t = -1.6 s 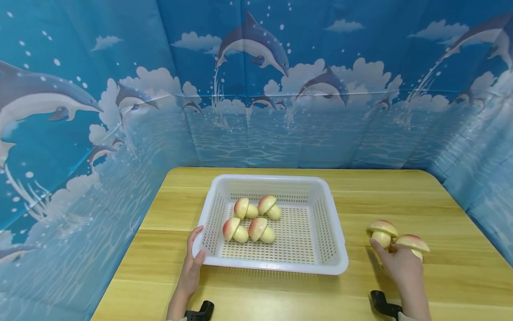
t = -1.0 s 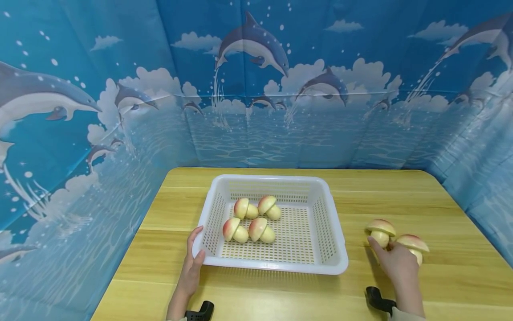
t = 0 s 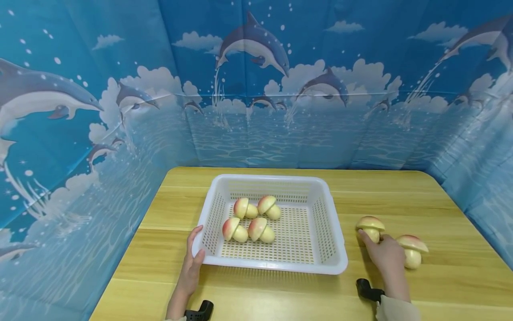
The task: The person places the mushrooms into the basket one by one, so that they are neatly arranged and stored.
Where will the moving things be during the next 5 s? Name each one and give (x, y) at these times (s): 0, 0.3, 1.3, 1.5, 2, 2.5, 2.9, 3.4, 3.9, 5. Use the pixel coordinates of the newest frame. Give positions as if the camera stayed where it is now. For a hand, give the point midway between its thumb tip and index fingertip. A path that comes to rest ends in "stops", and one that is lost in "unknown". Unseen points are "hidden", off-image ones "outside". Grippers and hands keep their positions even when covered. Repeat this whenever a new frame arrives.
yellow toy mushroom with pink cap: (370, 228) (371, 228) (367, 228) (367, 227) (368, 221) (368, 207) (358, 195) (349, 183) (334, 179) (304, 182)
right hand: (379, 235) (380, 236) (373, 239) (373, 239) (374, 231) (373, 221) (366, 210) (356, 196) (342, 189) (314, 194)

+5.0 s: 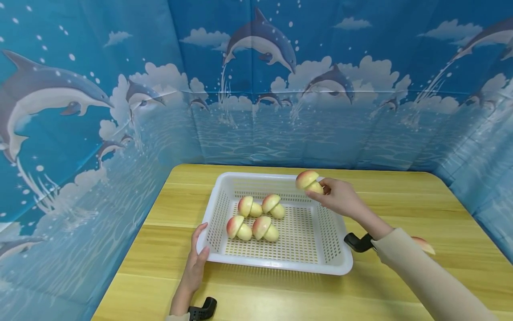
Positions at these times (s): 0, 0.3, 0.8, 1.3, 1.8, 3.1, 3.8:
yellow toy mushroom with pink cap: (309, 182) (302, 184) (296, 186) (292, 191) (290, 194) (286, 204) (290, 207)
right hand: (320, 194) (313, 195) (310, 199) (305, 201) (302, 204) (300, 211) (301, 216)

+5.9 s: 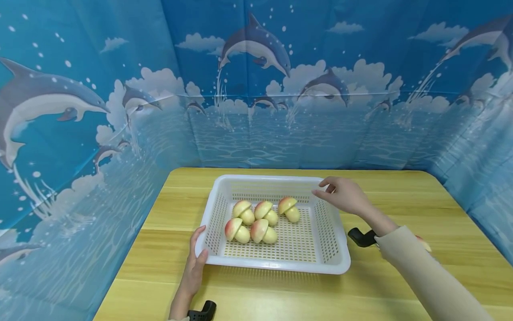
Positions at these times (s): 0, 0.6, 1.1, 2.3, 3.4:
yellow toy mushroom with pink cap: (423, 244) (423, 244) (423, 244) (423, 244) (411, 246)
right hand: (324, 191) (378, 200) (423, 221) unknown

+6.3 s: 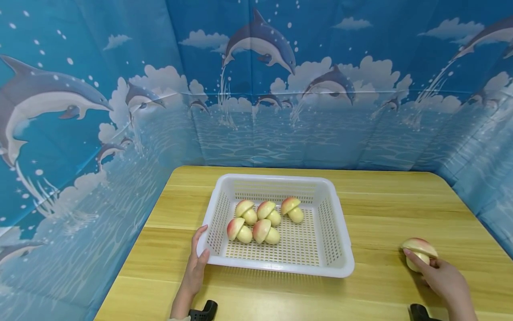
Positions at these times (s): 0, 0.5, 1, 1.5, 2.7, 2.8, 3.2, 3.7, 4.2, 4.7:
yellow toy mushroom with pink cap: (418, 252) (416, 252) (416, 249) (412, 242) (373, 217) (368, 215) (351, 208) (336, 201) (327, 197) (317, 197)
right hand: (427, 263) (425, 262) (422, 260) (419, 250) (378, 227) (373, 225) (357, 217) (344, 212) (338, 209) (327, 208)

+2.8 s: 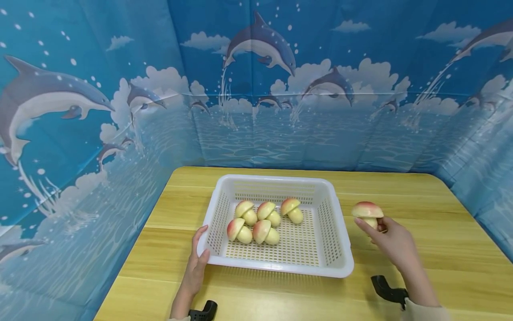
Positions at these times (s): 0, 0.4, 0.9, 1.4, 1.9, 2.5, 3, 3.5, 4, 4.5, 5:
yellow toy mushroom with pink cap: (367, 215) (350, 208) (336, 201) (327, 197) (317, 197) (306, 202) (299, 208) (292, 212) (290, 213) (288, 221) (287, 222)
right hand: (372, 226) (356, 218) (344, 213) (337, 209) (327, 208) (319, 213) (311, 217) (306, 223) (302, 225) (300, 227) (299, 229)

